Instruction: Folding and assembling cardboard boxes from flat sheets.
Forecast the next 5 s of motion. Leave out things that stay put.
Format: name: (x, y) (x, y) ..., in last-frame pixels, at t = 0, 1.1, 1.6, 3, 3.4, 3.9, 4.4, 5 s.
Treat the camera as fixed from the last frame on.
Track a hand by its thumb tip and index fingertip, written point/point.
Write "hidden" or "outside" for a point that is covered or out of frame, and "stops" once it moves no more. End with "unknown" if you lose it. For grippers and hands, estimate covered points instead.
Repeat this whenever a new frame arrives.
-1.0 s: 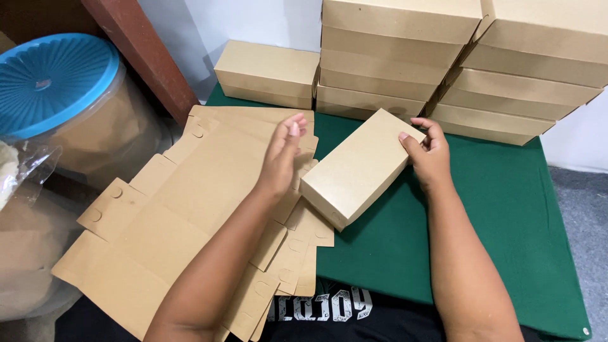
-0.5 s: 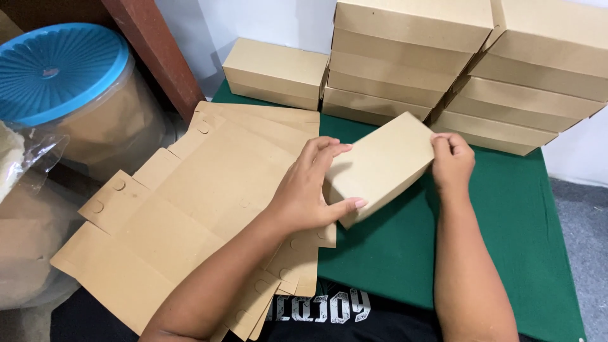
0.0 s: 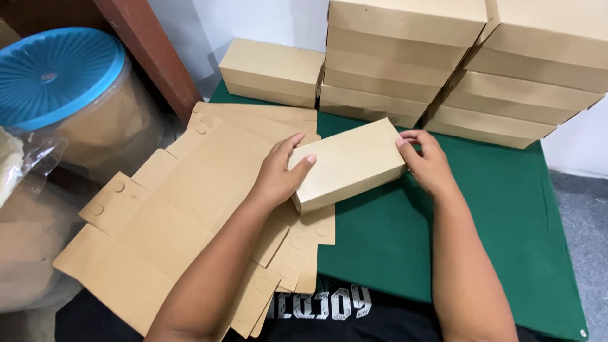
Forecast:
folded brown cardboard box: (350, 165) (358, 154) (361, 155) (345, 131) (317, 115) (271, 89) (249, 66) (254, 46)
left hand: (314, 160)/(302, 135) (333, 184)/(327, 133) (329, 182)/(320, 123) (306, 146)/(287, 123) (273, 127)/(256, 114) (253, 99)/(222, 110) (281, 78)/(229, 99) (280, 67)/(232, 81)
right hand: (400, 142)/(401, 137) (386, 180)/(396, 126) (391, 182)/(398, 126) (377, 173)/(396, 131) (363, 163)/(372, 131) (328, 135)/(337, 108) (302, 142)/(302, 108) (388, 60)/(391, 28)

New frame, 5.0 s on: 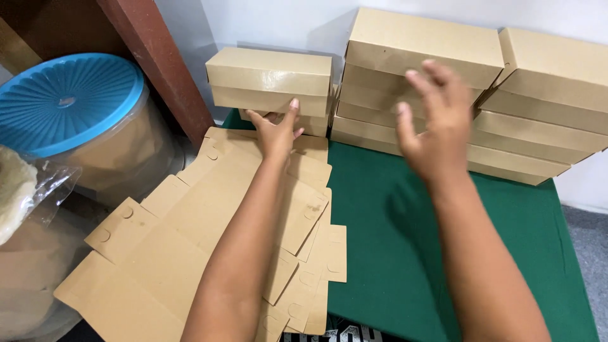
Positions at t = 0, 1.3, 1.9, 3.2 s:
folded brown cardboard box: (421, 59) (420, 58) (317, 37) (282, 32)
left hand: (294, 101)/(244, 111) (374, 88)/(339, 40) (304, 76)/(253, 36) (338, 106)/(349, 57)
right hand: (405, 102)/(409, 74) (465, 99)/(500, 63) (384, 98)/(392, 55) (416, 147)/(419, 113)

